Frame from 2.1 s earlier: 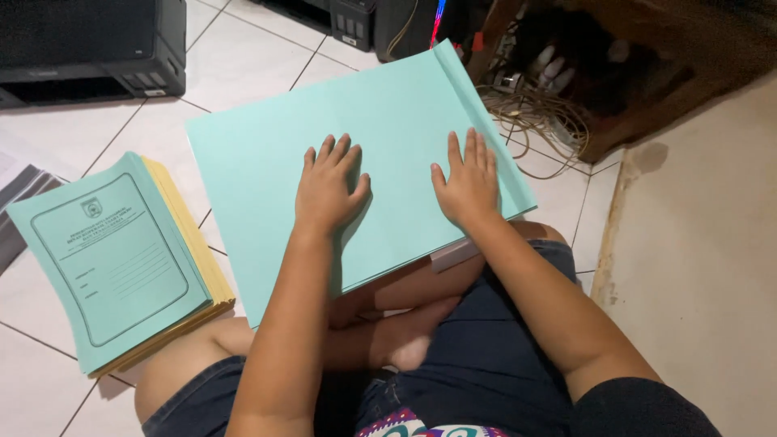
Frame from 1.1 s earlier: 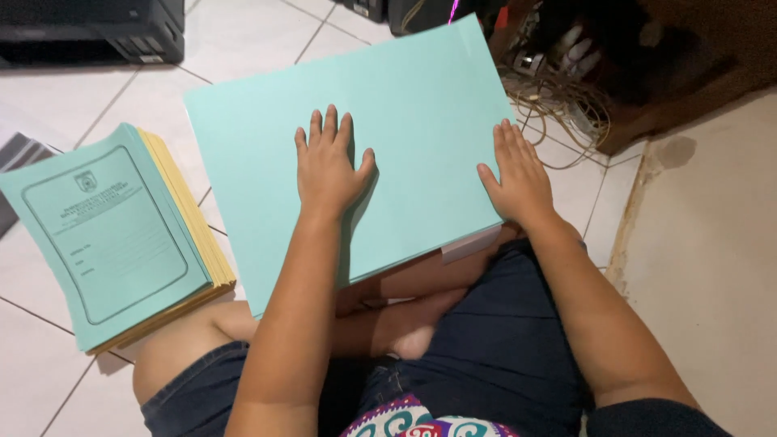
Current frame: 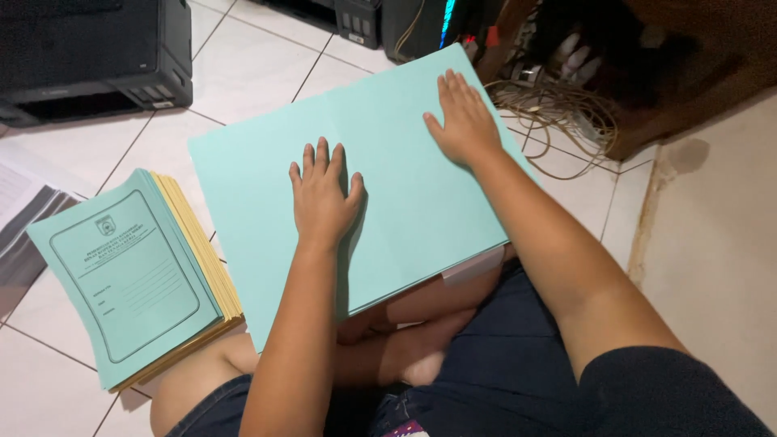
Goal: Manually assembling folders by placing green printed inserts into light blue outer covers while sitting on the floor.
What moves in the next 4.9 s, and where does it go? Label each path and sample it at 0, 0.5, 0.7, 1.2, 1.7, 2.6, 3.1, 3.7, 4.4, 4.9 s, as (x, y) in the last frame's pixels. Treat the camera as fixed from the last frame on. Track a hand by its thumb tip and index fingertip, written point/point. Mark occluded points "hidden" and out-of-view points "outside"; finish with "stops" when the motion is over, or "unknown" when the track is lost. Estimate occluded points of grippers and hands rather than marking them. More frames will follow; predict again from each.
left hand: (356, 178)/(337, 147) (389, 217)/(374, 187) (367, 172)/(350, 146) (345, 115)/(319, 93) (395, 225)/(362, 192) (336, 214)/(322, 184) (332, 216)/(316, 184) (403, 243)/(401, 208) (348, 118)/(337, 97) (371, 177)/(354, 149)
right hand: (429, 113)/(443, 76) (435, 130)/(455, 97) (432, 132)/(452, 99) (431, 135)/(451, 101) (433, 133)/(454, 95) (330, 148)/(323, 116) (406, 93)/(418, 62) (456, 147)/(476, 114) (442, 154)/(464, 120) (439, 150)/(463, 116)

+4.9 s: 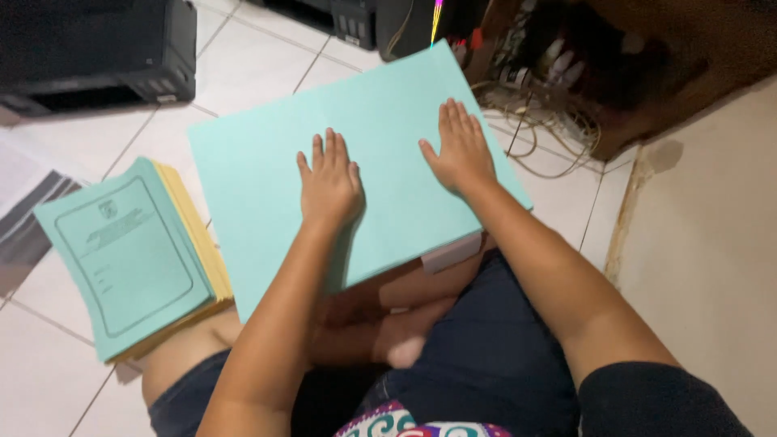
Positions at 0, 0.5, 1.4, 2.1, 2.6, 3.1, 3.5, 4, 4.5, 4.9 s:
left hand: (354, 164)/(339, 138) (371, 210)/(351, 179) (279, 119)/(261, 93) (278, 129)/(268, 107) (362, 205)/(349, 172) (341, 150)/(322, 121) (338, 297)/(337, 264) (104, 280)/(94, 282) (97, 296)/(95, 304) (84, 303)/(83, 304)
right hand: (420, 140)/(444, 109) (423, 136)/(443, 101) (337, 108)/(346, 70) (371, 237)/(364, 201) (435, 190)/(460, 154) (436, 201)/(456, 161) (378, 227)/(385, 181) (190, 292)/(189, 238) (177, 284)/(183, 246) (181, 289)/(188, 256)

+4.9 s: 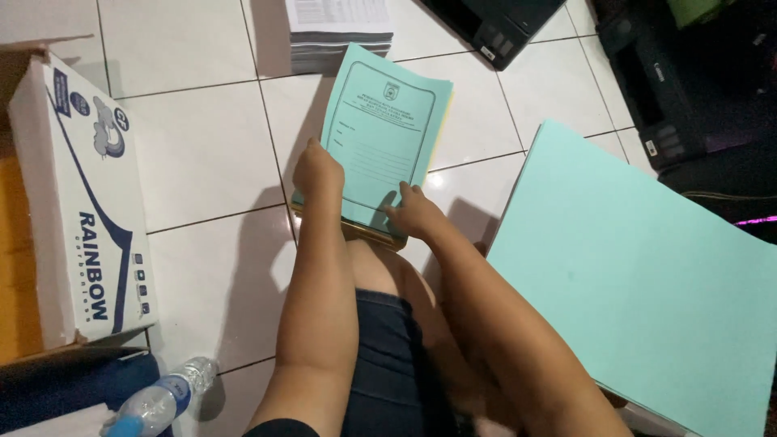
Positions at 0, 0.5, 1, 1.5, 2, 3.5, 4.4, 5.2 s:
green printed paper folder: (378, 140) (615, 137) (684, 305) (677, 309) (681, 311) (671, 316) (690, 317) (682, 312)
left hand: (327, 153)/(319, 150) (504, 234)/(485, 193) (631, 333)/(634, 301) (640, 349)/(637, 303) (648, 360)/(646, 308) (634, 358)/(642, 314) (628, 341)/(636, 296) (622, 351)/(635, 294)
right hand: (387, 208)/(404, 187) (626, 271)/(647, 234) (718, 379)/(744, 362) (728, 389)/(753, 365) (733, 396)/(758, 372) (719, 399)/(750, 371) (737, 412)/(768, 379) (729, 412)/(759, 380)

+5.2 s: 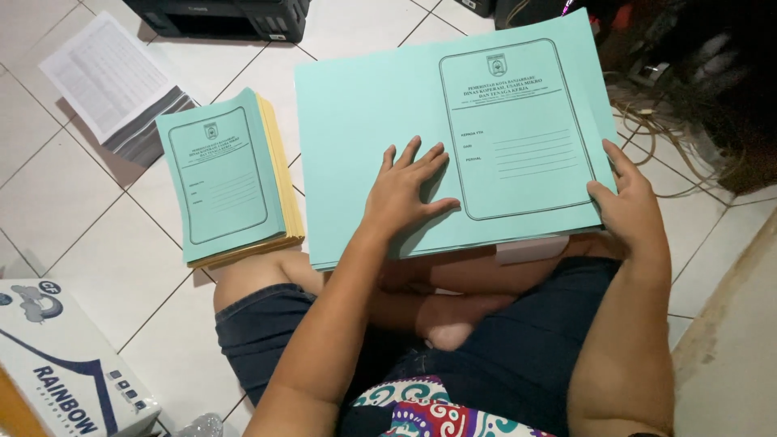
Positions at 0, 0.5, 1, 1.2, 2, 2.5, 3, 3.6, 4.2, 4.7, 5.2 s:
green printed paper folder: (515, 136) (517, 134) (515, 135) (516, 131) (420, 153) (445, 161) (435, 157) stops
left hand: (460, 207)/(446, 155) (461, 206)/(447, 156) (458, 209)/(445, 159) (456, 209)/(444, 159) (317, 166)/(346, 142) (418, 180)/(405, 152) (407, 177)/(399, 151) (354, 161)/(327, 143) (372, 170)/(346, 141) (384, 162)/(355, 134) (445, 162)/(441, 128)
right hand: (596, 191)/(607, 146) (599, 193)/(609, 147) (596, 182)/(603, 152) (635, 160)/(602, 143) (429, 214)/(436, 177) (435, 215)/(441, 180) (422, 228)/(433, 187) (417, 256)/(421, 200) (409, 126)/(423, 89) (430, 137)/(433, 101) (467, 200)/(487, 163)

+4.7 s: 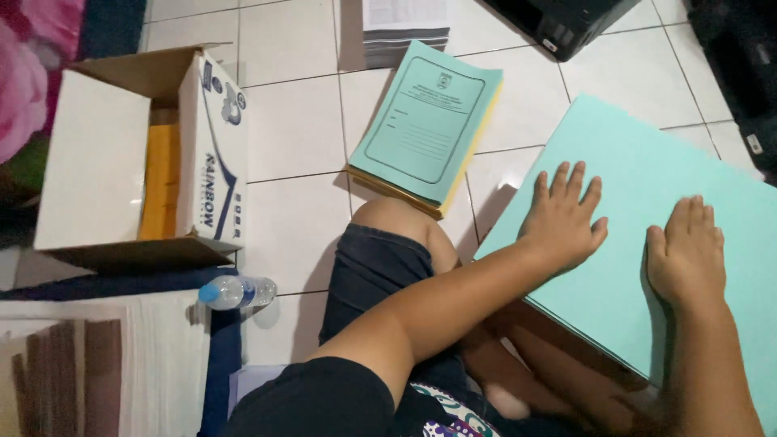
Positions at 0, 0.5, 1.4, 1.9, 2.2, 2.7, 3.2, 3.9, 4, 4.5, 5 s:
left hand: (601, 221)/(592, 177) (655, 262)/(676, 229) (648, 257)/(662, 220) (650, 255)/(655, 213) (634, 273)/(656, 237) (597, 239)/(618, 211) (603, 243)/(616, 208) (627, 305)/(643, 260) (634, 286)/(650, 249) (687, 184)/(692, 151) (648, 254)/(655, 209)
right hand: (658, 230)/(689, 201) (649, 310)/(694, 293) outside (761, 321)/outside (760, 335)/outside (633, 199)/(657, 170) (722, 190)/(759, 176) (754, 341)/outside (759, 344)/outside (757, 349)/outside (756, 350)/outside

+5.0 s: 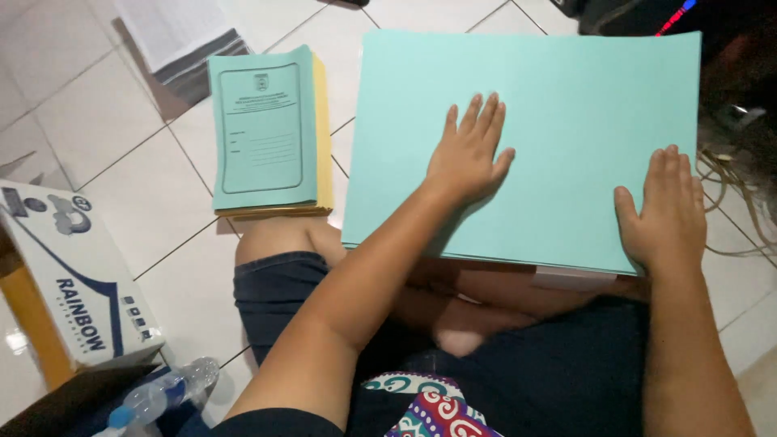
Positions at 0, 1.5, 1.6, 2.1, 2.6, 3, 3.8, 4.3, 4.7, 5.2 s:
green printed paper folder: (263, 127) (264, 110) (271, 105) (269, 109) (253, 65) (628, 107) (598, 140) stops
left hand: (508, 150)/(497, 105) (260, 147)/(235, 149) (252, 143)/(230, 147) (235, 142)/(222, 140) (192, 124)/(187, 110) (490, 151)/(491, 117) (516, 196)/(516, 138) stops
right hand: (625, 191)/(666, 154) (294, 165)/(309, 128) (305, 168)/(319, 133) (310, 167)/(324, 146) (355, 134)/(380, 58) (692, 208)/(722, 167) (676, 213)/(699, 175) (672, 213)/(693, 176) stops

